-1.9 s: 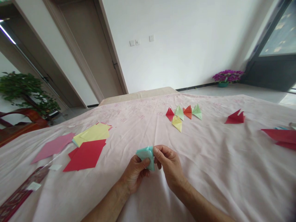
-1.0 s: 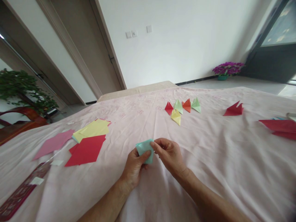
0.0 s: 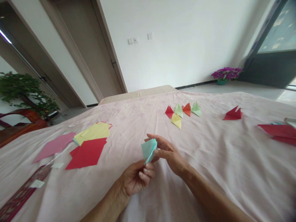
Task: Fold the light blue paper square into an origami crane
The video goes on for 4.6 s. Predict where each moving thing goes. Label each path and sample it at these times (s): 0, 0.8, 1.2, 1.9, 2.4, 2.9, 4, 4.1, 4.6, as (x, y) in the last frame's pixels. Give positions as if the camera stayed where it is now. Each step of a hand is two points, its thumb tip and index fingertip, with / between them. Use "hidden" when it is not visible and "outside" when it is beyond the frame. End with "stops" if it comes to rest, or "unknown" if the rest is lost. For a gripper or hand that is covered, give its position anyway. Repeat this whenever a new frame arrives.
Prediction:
light blue origami paper: (149, 149) (152, 152) (145, 144) (148, 144) (148, 144) (148, 144) (147, 144) stops
left hand: (148, 162)/(154, 157) (153, 154)/(155, 154) (146, 147)/(148, 148) (144, 147)/(149, 152) (147, 148)/(147, 153) (147, 149)/(146, 154) (147, 149)/(146, 149) stops
right hand: (155, 150)/(150, 138) (154, 144)/(154, 145) (155, 143)/(157, 142) (152, 143)/(154, 153) (153, 142)/(153, 153) (150, 145)/(151, 152) (150, 152)/(150, 141) (151, 154)/(149, 142) (156, 147)/(154, 140)

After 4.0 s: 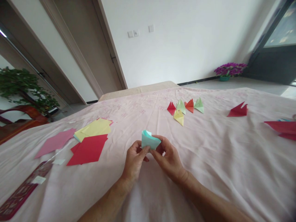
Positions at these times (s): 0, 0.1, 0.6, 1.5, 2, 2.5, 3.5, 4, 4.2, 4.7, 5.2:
light blue origami paper: (149, 141) (148, 140) (149, 141) (149, 143) (153, 146) (153, 149) (150, 146) (147, 144) (146, 142) (144, 143) (146, 139)
left hand: (150, 146)/(148, 146) (149, 145)/(148, 143) (149, 146)/(149, 144) (149, 144)/(150, 148) (151, 147)/(153, 149) (152, 149)/(152, 152) (147, 146)/(148, 147) (145, 145)/(146, 145) (145, 145)/(146, 144) (140, 143)/(142, 143) (141, 141)/(142, 139)
right hand: (153, 150)/(152, 138) (154, 151)/(152, 139) (160, 144)/(157, 137) (160, 144)/(153, 139) (161, 143)/(155, 135) (163, 146)/(153, 141) (161, 145)/(156, 141) (156, 148)/(152, 147) (153, 149)/(149, 148) (149, 158)/(145, 153) (155, 139)/(155, 141)

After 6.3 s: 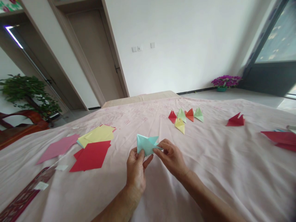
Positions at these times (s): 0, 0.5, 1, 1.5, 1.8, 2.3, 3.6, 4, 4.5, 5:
light blue origami paper: (147, 144) (150, 146) (153, 146) (158, 149) (160, 152) (156, 149) (148, 145) stops
left hand: (144, 149)/(143, 146) (146, 150)/(145, 148) (147, 149)/(147, 146) (151, 152)/(150, 149) (154, 153)/(152, 151) (149, 148)/(147, 152) (144, 148)/(144, 151) (145, 148)/(146, 150) stops
right hand: (155, 148)/(155, 151) (157, 145)/(164, 155) (160, 146)/(160, 156) (161, 149)/(162, 144) (161, 149)/(165, 153) (168, 141)/(167, 140) (156, 151)/(154, 145) (156, 150)/(155, 144) (155, 151)/(155, 142) (154, 151)/(154, 148)

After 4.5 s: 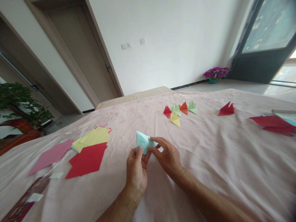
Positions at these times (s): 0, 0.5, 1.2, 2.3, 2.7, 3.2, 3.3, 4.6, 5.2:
right hand: (151, 148)/(151, 138) (150, 148)/(149, 144) (153, 146)/(150, 138) (155, 143)/(153, 144) (150, 148)/(147, 144) (149, 147)/(148, 138) (149, 147)/(148, 138) (149, 149)/(146, 146) (149, 150)/(147, 150)

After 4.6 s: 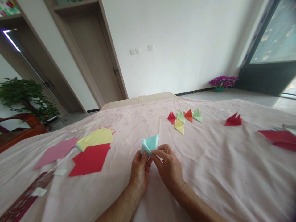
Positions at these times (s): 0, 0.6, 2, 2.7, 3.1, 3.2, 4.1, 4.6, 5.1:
light blue origami paper: (149, 145) (149, 146) (148, 150) (148, 149) (149, 149) (150, 150) (150, 145) (153, 151) (155, 153)
left hand: (147, 152)/(147, 151) (145, 152)/(146, 153) (147, 155)/(146, 154) (147, 154)/(145, 156) (149, 154)/(149, 153) (150, 155)/(150, 154) (149, 154)/(153, 154) stops
right hand: (153, 155)/(150, 151) (153, 155)/(151, 155) (153, 158)/(156, 151) (153, 158)/(152, 156) (152, 155)/(153, 155) (153, 154)/(154, 155) (156, 155)/(150, 149) (164, 148)/(158, 145) (162, 149)/(159, 146)

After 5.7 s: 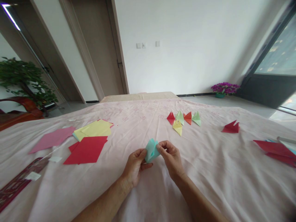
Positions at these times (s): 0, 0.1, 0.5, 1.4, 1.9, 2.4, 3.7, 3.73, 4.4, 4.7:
light blue origami paper: (152, 150) (150, 148) (143, 144) (148, 147) (147, 146) (148, 148) (151, 146) (151, 146) (151, 144) (150, 143)
left hand: (147, 149)/(149, 152) (146, 148)/(147, 150) (140, 145)/(141, 146) (145, 147)/(146, 148) (144, 146)/(144, 148) (145, 147)/(146, 149) (148, 147)/(150, 148) (148, 147)/(150, 149) (147, 145)/(149, 146) (144, 144)/(145, 145)
right hand: (158, 145)/(158, 149) (159, 144)/(159, 148) (161, 149)/(159, 147) (159, 152)/(156, 136) (155, 150)/(152, 138) (156, 152)/(150, 137) (159, 147)/(155, 135) (161, 145)/(157, 134) (160, 143)/(160, 145) (163, 141)/(163, 135)

